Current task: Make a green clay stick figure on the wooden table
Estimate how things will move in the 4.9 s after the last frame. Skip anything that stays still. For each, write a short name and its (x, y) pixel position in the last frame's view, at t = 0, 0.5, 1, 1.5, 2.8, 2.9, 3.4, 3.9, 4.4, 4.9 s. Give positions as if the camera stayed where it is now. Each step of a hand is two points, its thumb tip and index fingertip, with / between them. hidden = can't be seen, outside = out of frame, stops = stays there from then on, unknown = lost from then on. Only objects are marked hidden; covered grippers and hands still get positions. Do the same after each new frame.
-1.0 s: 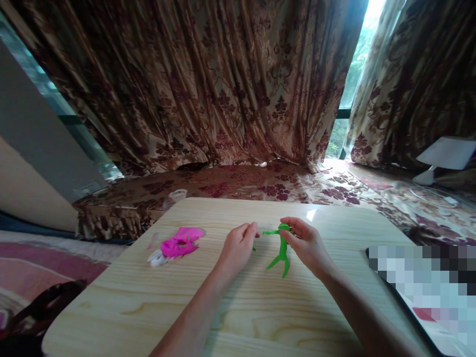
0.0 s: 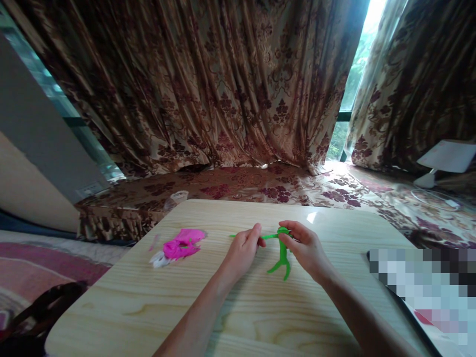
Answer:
left hand: (259, 228)/(265, 248) (266, 232)/(270, 247) (271, 238)/(275, 233) (271, 237)/(268, 222) (274, 264)/(270, 269) (273, 259)/(270, 265) (271, 271)/(270, 267) (264, 243)/(270, 230) (272, 236)/(275, 239) (273, 237)/(273, 249)
right hand: (280, 234)/(280, 226) (279, 234)/(279, 226) (283, 233)/(281, 225) (284, 232)/(282, 224) (285, 244)/(278, 233) (287, 241)/(280, 230) (280, 292)/(273, 290) (286, 234)/(278, 231) (278, 249)/(272, 242) (277, 247)/(275, 236)

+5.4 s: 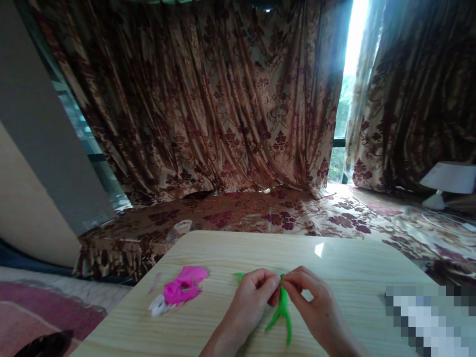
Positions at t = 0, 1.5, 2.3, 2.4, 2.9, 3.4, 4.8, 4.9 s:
left hand: (277, 274)/(279, 291) (279, 277)/(283, 294) (281, 277)/(285, 292) (279, 276)/(285, 295) (281, 281)/(285, 294) (280, 278)/(282, 286) (278, 275)/(285, 279) (281, 277)/(288, 287)
right hand: (288, 284)/(282, 287) (294, 276)/(286, 277) (290, 283)/(284, 284) stops

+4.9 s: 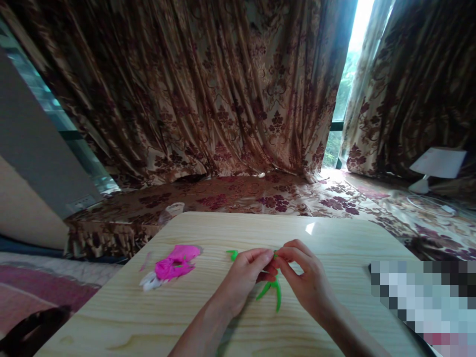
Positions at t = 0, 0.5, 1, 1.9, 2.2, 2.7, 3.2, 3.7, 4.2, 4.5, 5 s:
right hand: (281, 259)/(275, 261) (278, 263)/(269, 255) (278, 263)/(273, 246) (289, 253)/(281, 244) (277, 264)/(272, 255) (279, 262)/(273, 261) (283, 259)/(276, 259) (284, 261)/(276, 261) (280, 261)/(275, 246) (278, 263)/(273, 262) (279, 263)/(274, 249)

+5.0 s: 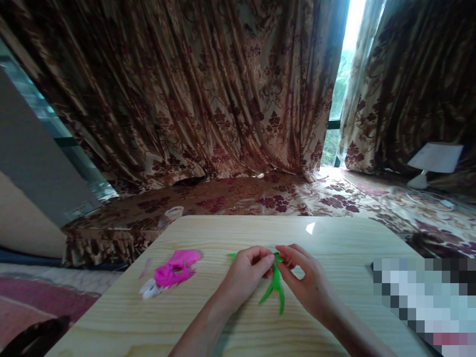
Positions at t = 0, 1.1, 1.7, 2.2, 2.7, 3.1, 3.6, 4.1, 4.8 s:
left hand: (273, 256)/(275, 265) (270, 253)/(272, 265) (275, 260)/(277, 270) (273, 257)/(276, 269) (272, 257)/(275, 268) (275, 262)/(277, 268) (269, 251)/(274, 266) (265, 247)/(275, 267) (269, 253)/(271, 254)
right hand: (281, 265)/(275, 251) (283, 262)/(279, 244) (282, 264)/(272, 255) (280, 265)/(272, 263) (280, 266)/(274, 246) (285, 259)/(276, 255) (285, 257)/(277, 254) (281, 259)/(275, 261) (290, 253)/(282, 247)

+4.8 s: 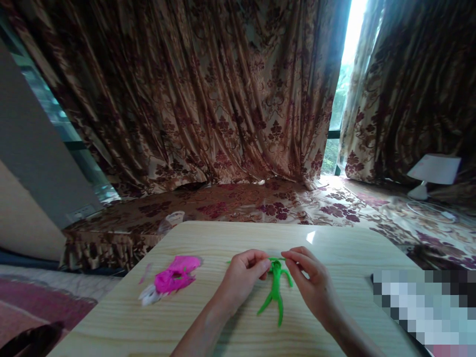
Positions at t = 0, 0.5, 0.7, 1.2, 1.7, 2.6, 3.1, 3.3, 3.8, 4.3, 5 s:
small thin green clay strip: (277, 259) (277, 257) (276, 261) (276, 263) (275, 263) (275, 265) (276, 264) (278, 263) (279, 265) (279, 263) (275, 271)
left hand: (269, 262)/(272, 263) (267, 259)/(271, 253) (267, 258)/(273, 255) (266, 259)/(270, 251) (270, 264)/(273, 261) (275, 274)/(275, 265) (271, 263)/(276, 267) (272, 266)/(278, 282) (279, 279)/(282, 281) (276, 269)/(280, 281) (276, 283)/(285, 277)
right hand: (290, 263)/(282, 256) (289, 262)/(284, 259) (290, 263)/(282, 261) (285, 267)/(281, 265) (285, 268)/(280, 266) (285, 267)/(279, 274) (284, 268)/(281, 274) (286, 265)/(283, 271) (289, 264)/(283, 264) (289, 263)/(285, 262) (282, 274)/(273, 268)

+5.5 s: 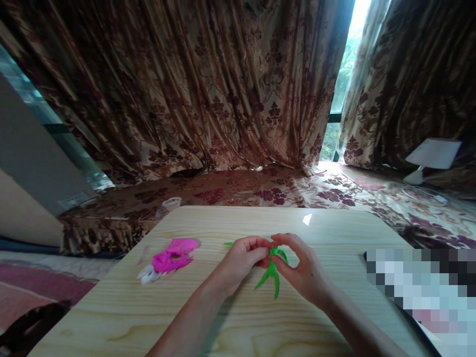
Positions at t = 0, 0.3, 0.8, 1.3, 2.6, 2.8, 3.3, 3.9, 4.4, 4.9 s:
left hand: (271, 253)/(275, 249) (269, 247)/(271, 245) (273, 256)/(275, 247) (273, 255)/(275, 241) (268, 249)/(278, 256) (267, 245)/(274, 263) (269, 249)/(272, 264) (268, 244)/(275, 243) (261, 235)/(267, 232) (258, 233)/(266, 228)
right hand: (277, 256)/(273, 238) (275, 256)/(275, 239) (277, 252)/(271, 246) (279, 249)/(272, 246) (282, 246)/(276, 249) (282, 246)/(276, 249) (281, 247)/(276, 249) (283, 245)/(281, 248) (279, 244)/(278, 238) (281, 243)/(274, 246)

